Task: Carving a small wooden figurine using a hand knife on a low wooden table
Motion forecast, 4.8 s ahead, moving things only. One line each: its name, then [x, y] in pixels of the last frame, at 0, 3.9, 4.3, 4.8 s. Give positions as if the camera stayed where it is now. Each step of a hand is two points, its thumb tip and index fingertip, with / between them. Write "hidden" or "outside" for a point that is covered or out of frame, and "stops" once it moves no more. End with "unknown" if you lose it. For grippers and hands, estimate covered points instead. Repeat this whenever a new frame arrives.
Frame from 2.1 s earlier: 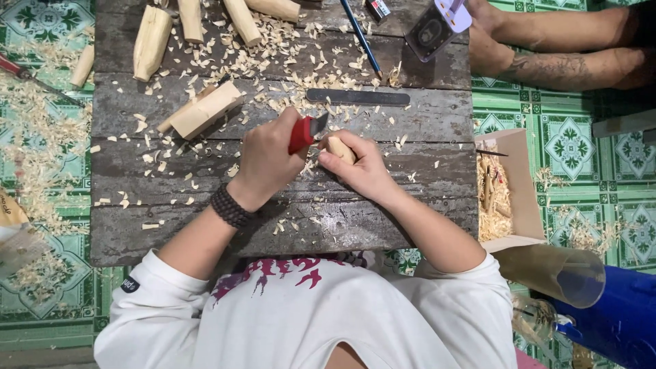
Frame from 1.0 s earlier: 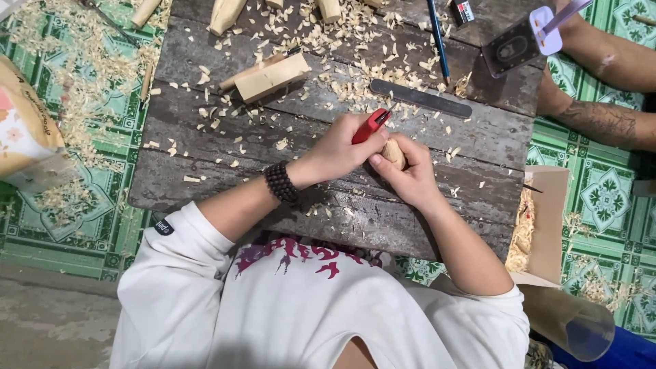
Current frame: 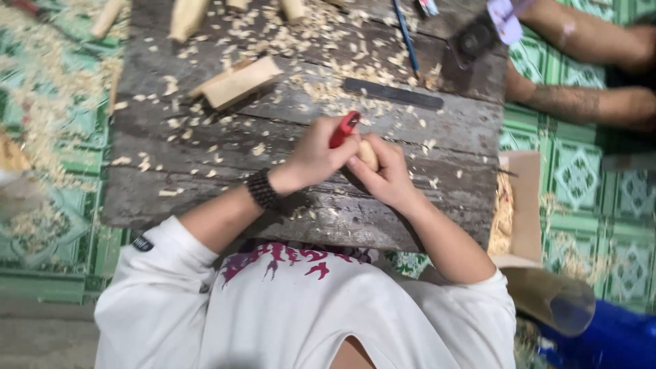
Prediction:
red utility knife: [343, 130] [295, 133] [319, 153] [348, 134]
tapered wooden carving piece: [367, 155] [514, 194] [363, 188] [365, 174]
left hand: [356, 138]/[353, 150] [316, 135]/[309, 143] [327, 161]/[327, 161] [363, 149]/[358, 155]
right hand: [350, 159]/[351, 150] outside/[655, 164] [363, 206]/[362, 203] [360, 183]/[358, 188]

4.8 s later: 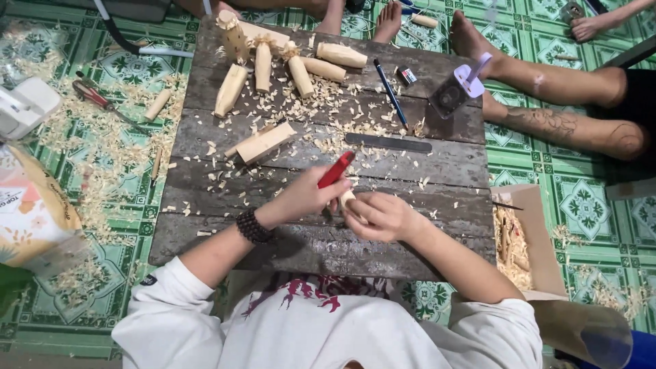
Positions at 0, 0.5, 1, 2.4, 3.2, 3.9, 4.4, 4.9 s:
red utility knife: [335, 170] [331, 165] [339, 177] [348, 169] [321, 160] [332, 170] [320, 153] [321, 156]
tapered wooden carving piece: [351, 203] [348, 185] [367, 168] [377, 164] [442, 140] [436, 141] [352, 173] [355, 181]
left hand: [349, 182]/[346, 188] [345, 169]/[336, 165] [331, 188]/[322, 174] [330, 173]/[328, 163] [321, 170]/[315, 160] [332, 181]/[337, 170] [341, 153]/[347, 156] [346, 157]/[349, 164]
right hand: [347, 211]/[346, 215] [339, 196]/[335, 173] [348, 188]/[358, 150] [346, 176]/[365, 147] [437, 152]/[439, 131] [421, 144]/[438, 125] [349, 182]/[350, 158] [347, 189]/[352, 167]

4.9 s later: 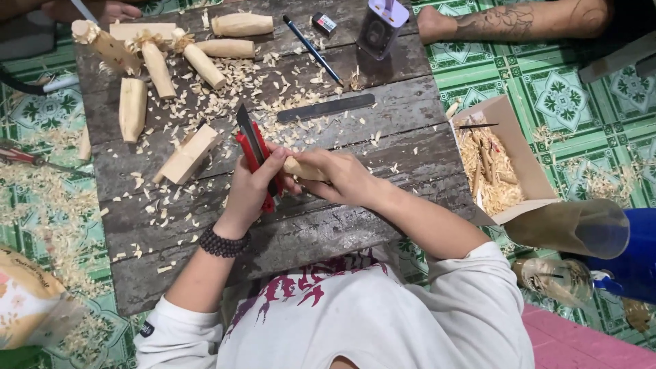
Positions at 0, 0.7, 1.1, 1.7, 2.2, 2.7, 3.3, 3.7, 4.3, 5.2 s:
red utility knife: [255, 156] [271, 161] [261, 156] [249, 147] [292, 155] [297, 162] [293, 158] [297, 156] [293, 145] [294, 158]
tapered wooden carving piece: [304, 169] [310, 159] [304, 154] [309, 127] [313, 135] [315, 131] [315, 134] [312, 136] [311, 135] [312, 143]
left hand: [281, 149]/[292, 153] [282, 146]/[300, 152] [273, 141]/[285, 151] [270, 147]/[275, 146] [291, 171]/[279, 153] [279, 163]/[273, 163] [276, 164]/[273, 156] [285, 169]/[276, 157] [286, 164]/[274, 154] [282, 169]/[275, 157]
right hand: [300, 180]/[294, 156] [301, 170]/[295, 143] [303, 168]/[294, 141] [309, 129]/[309, 94] [303, 170]/[299, 104] [296, 173]/[309, 101] [294, 178]/[305, 102] [288, 169]/[303, 108] [290, 152]/[304, 111] [288, 174]/[294, 121]

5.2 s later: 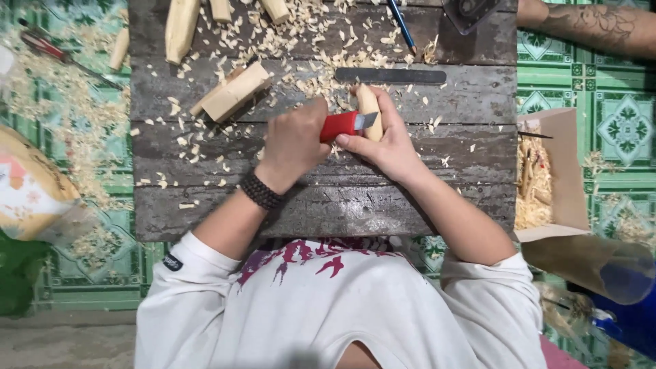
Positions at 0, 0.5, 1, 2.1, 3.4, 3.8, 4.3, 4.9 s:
right hand: [336, 141]/[355, 84] [341, 151]/[364, 82] [344, 129]/[372, 75] [340, 131]/[371, 71] [334, 147]/[370, 61] [339, 140]/[371, 59] [342, 131]/[368, 79] [337, 143]/[378, 64]

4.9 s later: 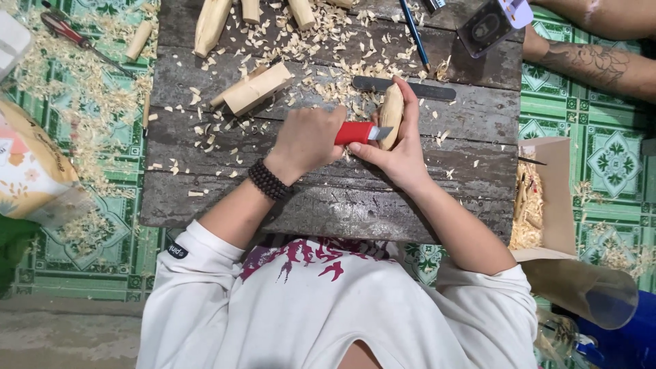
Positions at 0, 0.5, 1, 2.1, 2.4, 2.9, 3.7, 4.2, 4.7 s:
red utility knife: [354, 132] [362, 118] [360, 128] [359, 126] [362, 127] [357, 131] [354, 134] [361, 129] [360, 129]
left hand: [335, 142]/[332, 126] [341, 125]/[339, 118] [342, 132]/[336, 117] [336, 124]/[334, 117] [336, 119]/[335, 122] [342, 130]/[332, 120] [332, 135]/[331, 125] [337, 133]/[335, 120] [339, 135]/[334, 120]
right hand: [349, 145]/[400, 72] [361, 127]/[391, 85] [352, 143]/[391, 79] [361, 145]/[404, 75] [361, 139]/[405, 77] [354, 145]/[400, 77] [344, 150]/[391, 83] [351, 141]/[401, 76] [350, 142]/[399, 77]

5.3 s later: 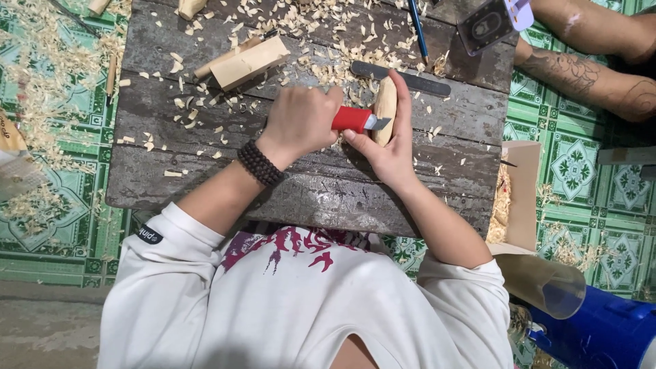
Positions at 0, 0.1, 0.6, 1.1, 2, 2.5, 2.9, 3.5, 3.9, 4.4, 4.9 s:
red utility knife: [353, 119] [354, 117] [355, 102] [347, 109] [356, 126] [352, 124] [351, 118] [353, 110] [346, 110] [349, 126] [349, 123]
tapered wooden carving piece: [384, 111] [385, 111] [384, 113] [380, 110] [395, 103] [397, 103] [396, 105] [385, 108] [391, 100] [391, 109] [393, 107]
right hand: [348, 131]/[400, 65] [352, 129]/[402, 70] [359, 120]/[392, 79] [355, 131]/[372, 84] [358, 132]/[400, 62] [353, 139]/[403, 65] [358, 127]/[399, 70] [354, 119]/[393, 72] [366, 119]/[391, 72] [353, 143]/[401, 64] [350, 128]/[398, 61]

